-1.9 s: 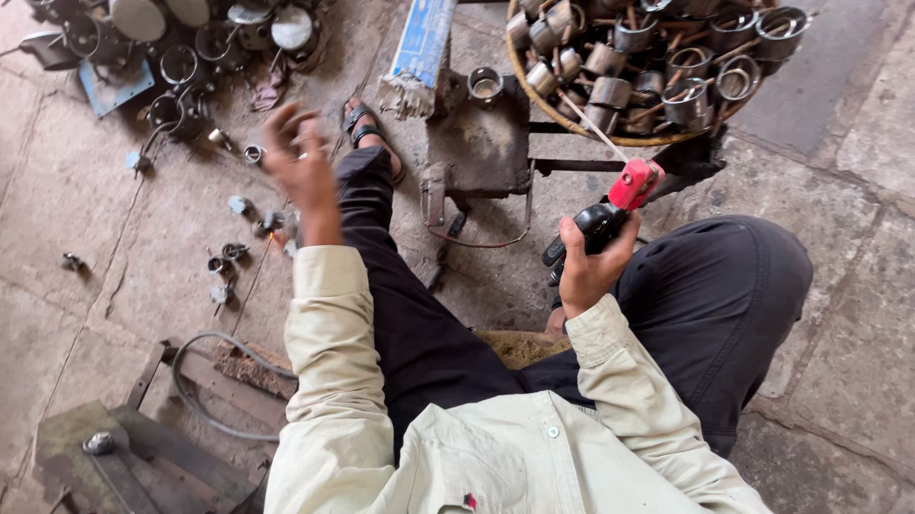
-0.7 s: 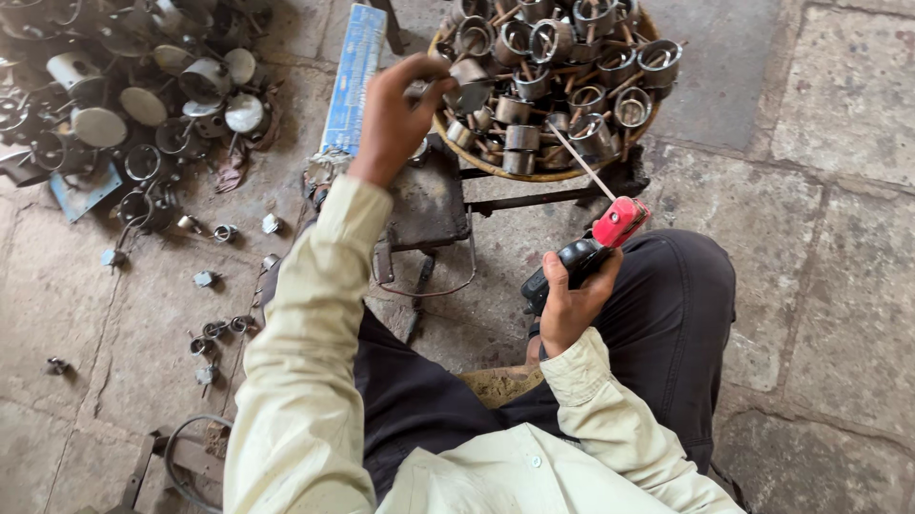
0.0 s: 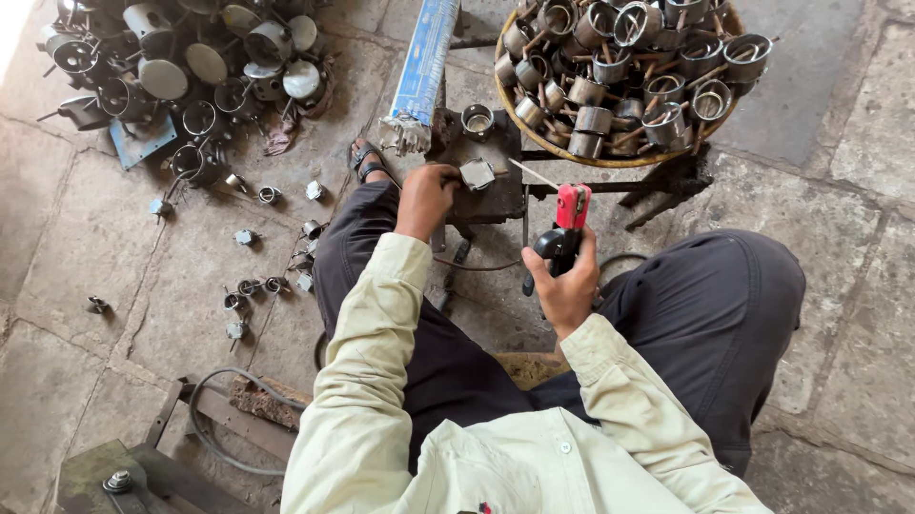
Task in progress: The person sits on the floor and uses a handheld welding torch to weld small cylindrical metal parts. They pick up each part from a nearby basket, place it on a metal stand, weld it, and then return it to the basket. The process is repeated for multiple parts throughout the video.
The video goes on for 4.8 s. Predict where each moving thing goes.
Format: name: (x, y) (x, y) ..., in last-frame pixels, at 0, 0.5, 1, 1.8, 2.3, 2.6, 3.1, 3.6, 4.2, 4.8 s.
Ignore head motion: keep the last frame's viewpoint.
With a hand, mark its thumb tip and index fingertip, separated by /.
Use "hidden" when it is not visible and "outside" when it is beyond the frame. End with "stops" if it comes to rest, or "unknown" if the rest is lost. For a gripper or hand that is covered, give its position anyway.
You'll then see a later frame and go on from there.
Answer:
left hand: (455, 183)/(455, 171) (428, 159)/(428, 153) (455, 177)/(455, 171) (448, 180)/(457, 173) stops
right hand: (526, 251)/(563, 227) (525, 251)/(563, 223) (514, 251)/(556, 215) (515, 249)/(553, 214) (517, 250)/(554, 216) (517, 248)/(554, 210) (512, 248)/(554, 207) (515, 242)/(543, 215) (514, 243)/(543, 221) (523, 244)/(558, 216)

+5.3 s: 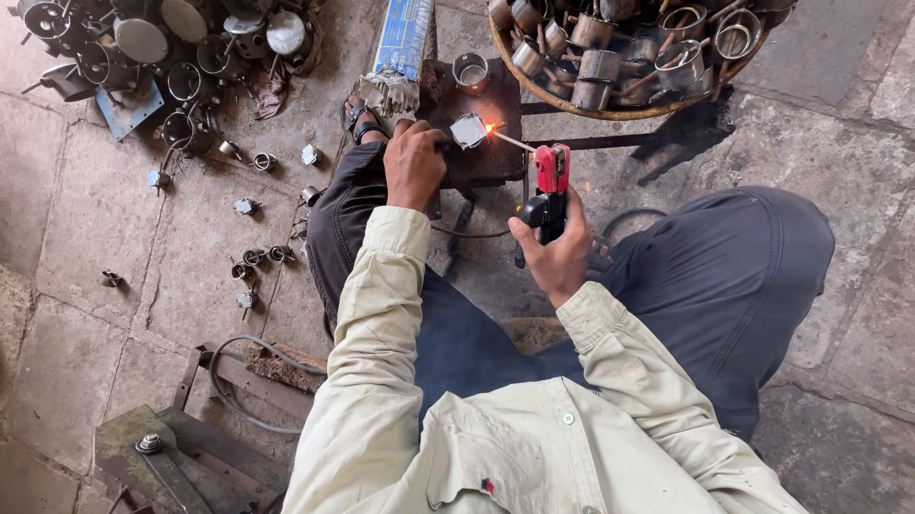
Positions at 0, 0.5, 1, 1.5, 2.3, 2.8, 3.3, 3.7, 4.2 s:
red and black welding electrode holder: (549, 198) (549, 196) (558, 194) (571, 191) (583, 193) (593, 191) (628, 188) (765, 167) (768, 154)
small metal cylinder with rod and octagonal plate: (467, 131) (469, 130) (467, 131) (471, 133) (161, 257) stops
left hand: (439, 151)/(446, 141) (440, 146)/(446, 143) (441, 145)/(449, 137) (447, 149)/(443, 134) (471, 390)/(475, 367) (543, 477)/(576, 470) (591, 436)/(619, 432) outside outside
right hand: (513, 219)/(545, 186) (514, 218)/(543, 188) (523, 214)/(549, 190) (531, 205)/(564, 187) (543, 206)/(572, 189) (554, 205)/(579, 192) (606, 202)/(622, 165) (762, 172)/(783, 136) (756, 168)/(765, 129)

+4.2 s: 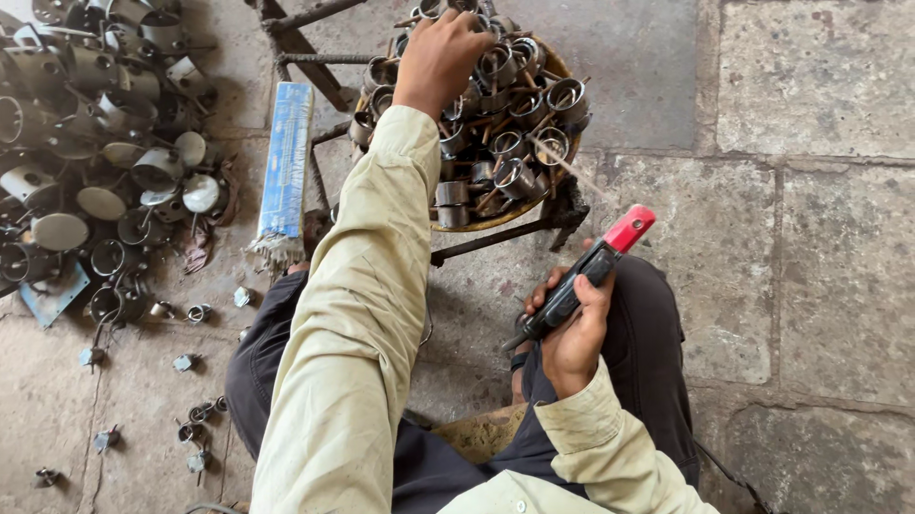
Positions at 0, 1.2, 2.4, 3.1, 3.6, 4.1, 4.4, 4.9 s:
red and black welding electrode holder: (593, 266) (513, 306) (459, 314) (435, 323) stops
small metal cylinder with rod and octagonal plate: hidden (347, 288) (368, 271) (366, 266) stops
left hand: (462, 50)/(485, 45) (328, 303)/(325, 298) (344, 290)/(339, 283) (340, 288)/(346, 278) stops
right hand: (584, 283)/(589, 241) (498, 330)/(508, 282) (430, 346)/(460, 305) (417, 359)/(450, 306) (416, 355)/(450, 302) (410, 359)/(441, 304) stops

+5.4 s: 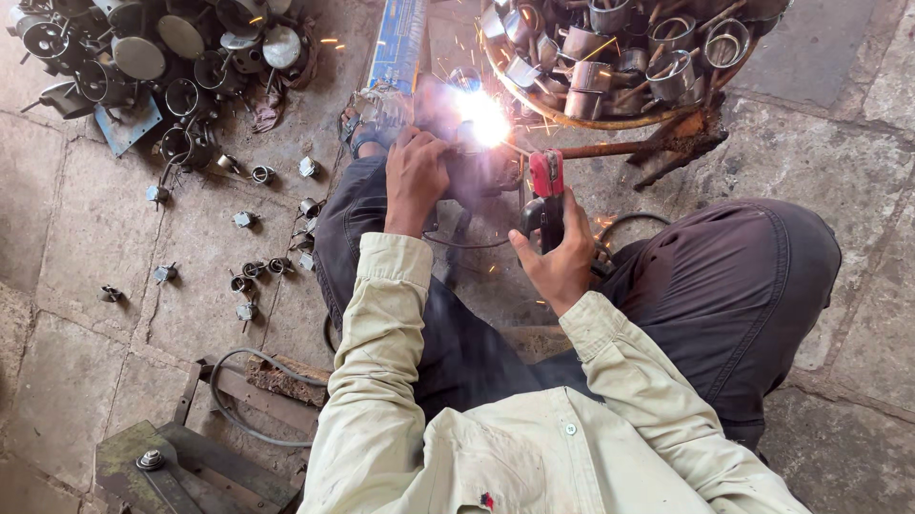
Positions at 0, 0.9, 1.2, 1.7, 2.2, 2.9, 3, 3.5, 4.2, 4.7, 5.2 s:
red and black welding electrode holder: (546, 204) (550, 201) (546, 202) (543, 200) (542, 199) (564, 202) (563, 201) (567, 198) (679, 179) (719, 161) (727, 155)
small metal cylinder with rod and octagonal plate: (469, 137) (467, 138) (469, 137) (469, 136) (471, 135) (480, 134) (482, 133) (373, 148) (267, 243) stops
left hand: (440, 156)/(449, 148) (439, 153)/(445, 147) (440, 154)/(448, 145) (443, 153)/(448, 148) (443, 154)/(447, 150) (441, 150)/(449, 138) (444, 152)/(450, 141) (336, 156)/(337, 160) (364, 121)/(353, 98) outside outside
right hand: (514, 232)/(563, 183) (518, 230)/(567, 180) (514, 233)/(563, 185) (513, 230)/(559, 182) (514, 229)/(556, 181) (522, 224)/(581, 182) (523, 224)/(580, 181) (525, 223)/(576, 179) (671, 181)/(695, 149) (708, 164)/(735, 137) (712, 162)/(739, 134)

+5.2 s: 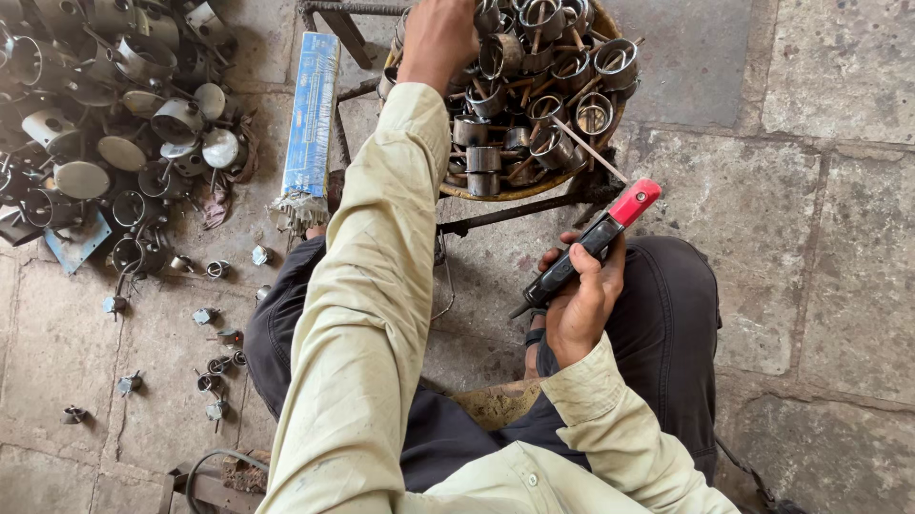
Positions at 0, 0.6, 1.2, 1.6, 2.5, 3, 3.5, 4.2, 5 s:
red and black welding electrode holder: (595, 240) (593, 244) (485, 287) (468, 287) (465, 283) (450, 290) stops
small metal cylinder with rod and square plate: hidden (441, 12) (398, 244) (388, 234) stops
left hand: (458, 27)/(463, 9) (420, 21)/(411, 3) (378, 251)/(374, 239) (358, 259)/(355, 245) (363, 253)/(364, 243) (356, 253)/(365, 242) stops
right hand: (579, 251)/(605, 215) (576, 255)/(604, 218) (461, 309)/(480, 273) (439, 314)/(473, 269) (436, 311)/(476, 265) (428, 320)/(462, 277) stops

